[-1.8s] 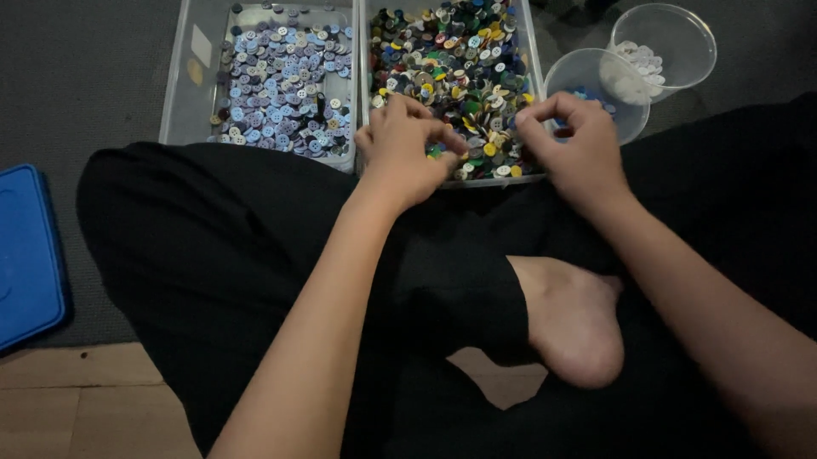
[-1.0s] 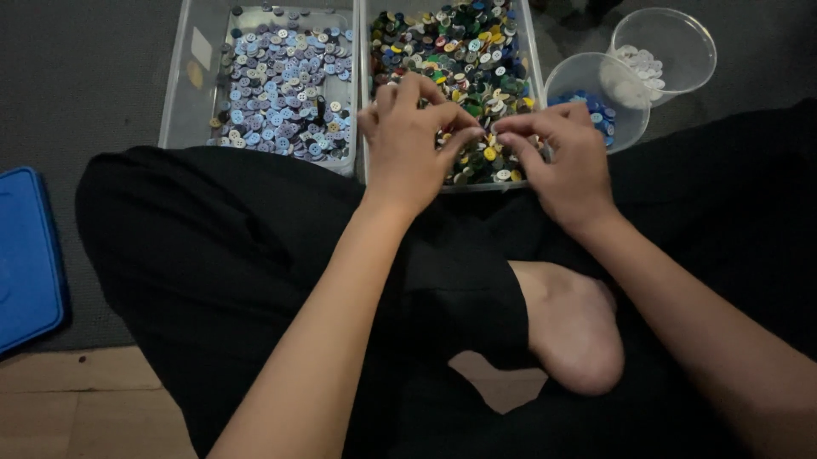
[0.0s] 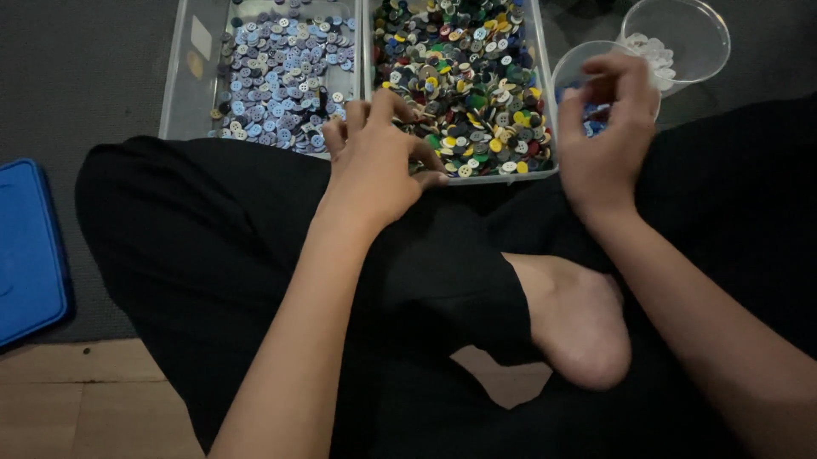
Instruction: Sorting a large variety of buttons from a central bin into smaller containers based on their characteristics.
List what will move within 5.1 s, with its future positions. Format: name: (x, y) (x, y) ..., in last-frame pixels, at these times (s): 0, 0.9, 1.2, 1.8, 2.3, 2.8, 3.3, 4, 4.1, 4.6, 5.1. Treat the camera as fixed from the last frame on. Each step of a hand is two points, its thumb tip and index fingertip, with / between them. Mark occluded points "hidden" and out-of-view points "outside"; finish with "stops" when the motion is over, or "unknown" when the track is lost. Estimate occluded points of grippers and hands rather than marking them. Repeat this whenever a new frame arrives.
left hand: (446, 178)/(434, 170) (445, 183)/(433, 181) (441, 176)/(434, 175) (442, 162)/(433, 160) (448, 184)/(420, 171) (453, 185)/(432, 184) (436, 134)/(432, 139) (452, 113)/(453, 96) (462, 109)/(458, 92) (456, 98)/(446, 97) (460, 106)/(452, 111)
right hand: (571, 98)/(589, 68) (463, 191)/(466, 166) (469, 184)/(468, 176) (600, 78)/(616, 63) (571, 108)/(601, 51) (564, 114)/(591, 55) (541, 111)/(552, 70) (606, 76)/(640, 76) (595, 86)/(623, 62) (545, 79)/(543, 66) (540, 65)/(540, 60)

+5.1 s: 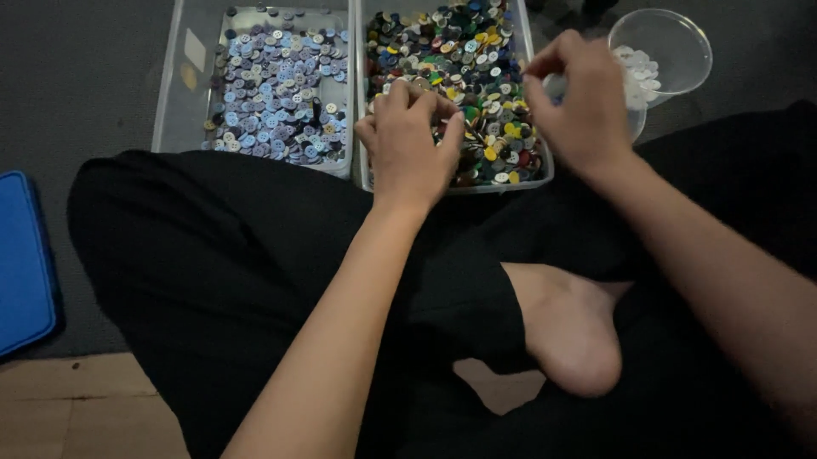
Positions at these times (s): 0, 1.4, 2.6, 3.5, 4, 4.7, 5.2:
left hand: (457, 118)/(449, 122) (446, 116)/(445, 113) (442, 126)/(440, 106) (438, 124)/(445, 118) (436, 110)/(436, 101) (441, 102)/(447, 88) (446, 110)/(452, 102)
right hand: (535, 76)/(535, 72) (646, 80)/(648, 71) (612, 78)/(611, 57) (484, 133)/(472, 120) (552, 92)/(543, 72) (507, 67)/(526, 50) (523, 72)/(527, 73)

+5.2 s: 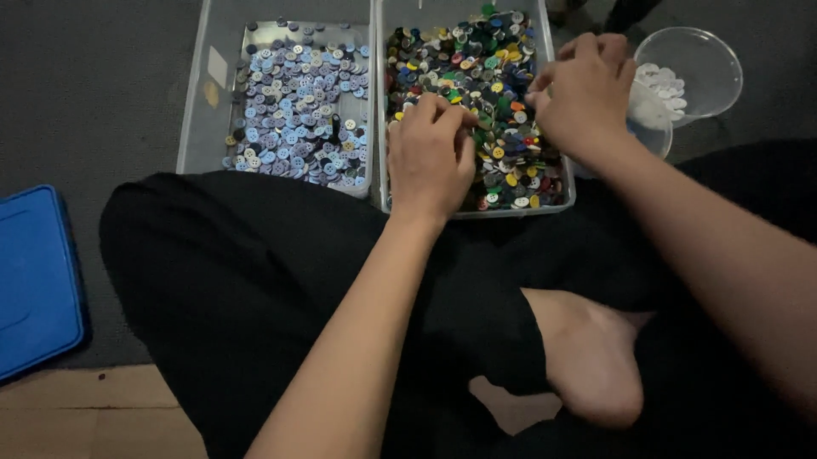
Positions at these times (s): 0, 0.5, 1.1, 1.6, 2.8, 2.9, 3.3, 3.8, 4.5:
dark blue button: hidden (508, 93) (623, 108) hidden hidden hidden hidden hidden hidden
navy button: hidden hidden hidden hidden hidden (658, 74) (682, 94) hidden hidden
left hand: (463, 138)/(468, 129) (483, 126)/(487, 114) (487, 127)/(490, 117) (506, 89)/(485, 87) (538, 95)/(530, 102) (576, 89)/(565, 100) (626, 112)/(616, 118) (487, 131)/(490, 124) (481, 121)/(471, 109)
right hand: (541, 94)/(545, 95) (523, 90)/(508, 94) (637, 111)/(636, 108) (548, 84)/(547, 69) (635, 69)/(642, 65) (674, 79)/(678, 84) (702, 92)/(672, 99) (675, 108)/(667, 126) (547, 90)/(547, 80)

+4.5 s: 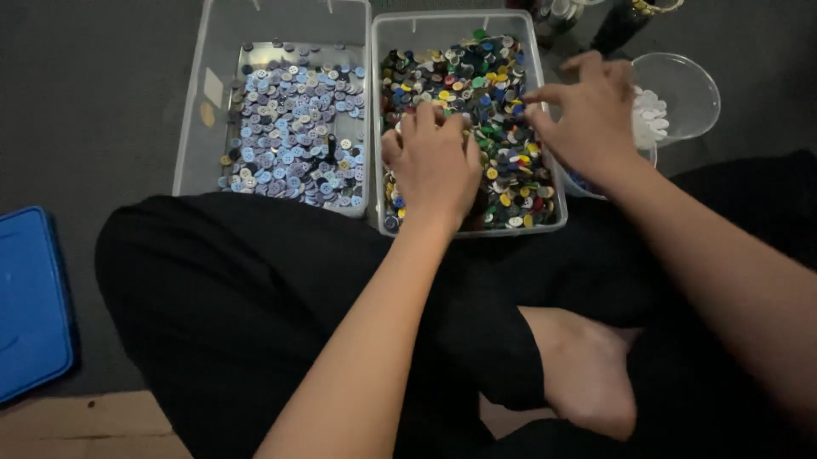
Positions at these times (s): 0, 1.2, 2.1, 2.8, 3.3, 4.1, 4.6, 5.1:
left hand: (470, 140)/(460, 129) (481, 111)/(470, 104) (464, 118)/(459, 130) (496, 143)/(495, 141) (495, 132)/(499, 124) (464, 171)/(457, 171) (459, 164)/(454, 169) (494, 153)/(487, 153)
right hand: (533, 110)/(533, 100) (531, 99)/(531, 100) (517, 99)/(524, 97) (625, 153)/(633, 171) (526, 155)/(524, 137) (515, 163)/(520, 155) (508, 160)/(510, 158) (500, 166)/(499, 162)

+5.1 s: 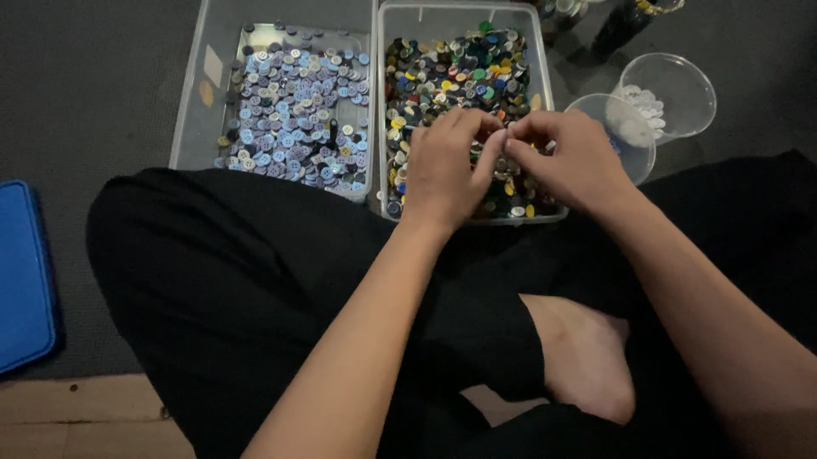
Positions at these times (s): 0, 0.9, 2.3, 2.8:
left hand: (506, 133)/(498, 134) (512, 125)/(510, 117) (407, 88)/(402, 90) (383, 46)/(386, 47)
right hand: (510, 148)/(508, 145) (522, 133)/(516, 128) (501, 84)/(500, 71) (514, 46)/(514, 40)

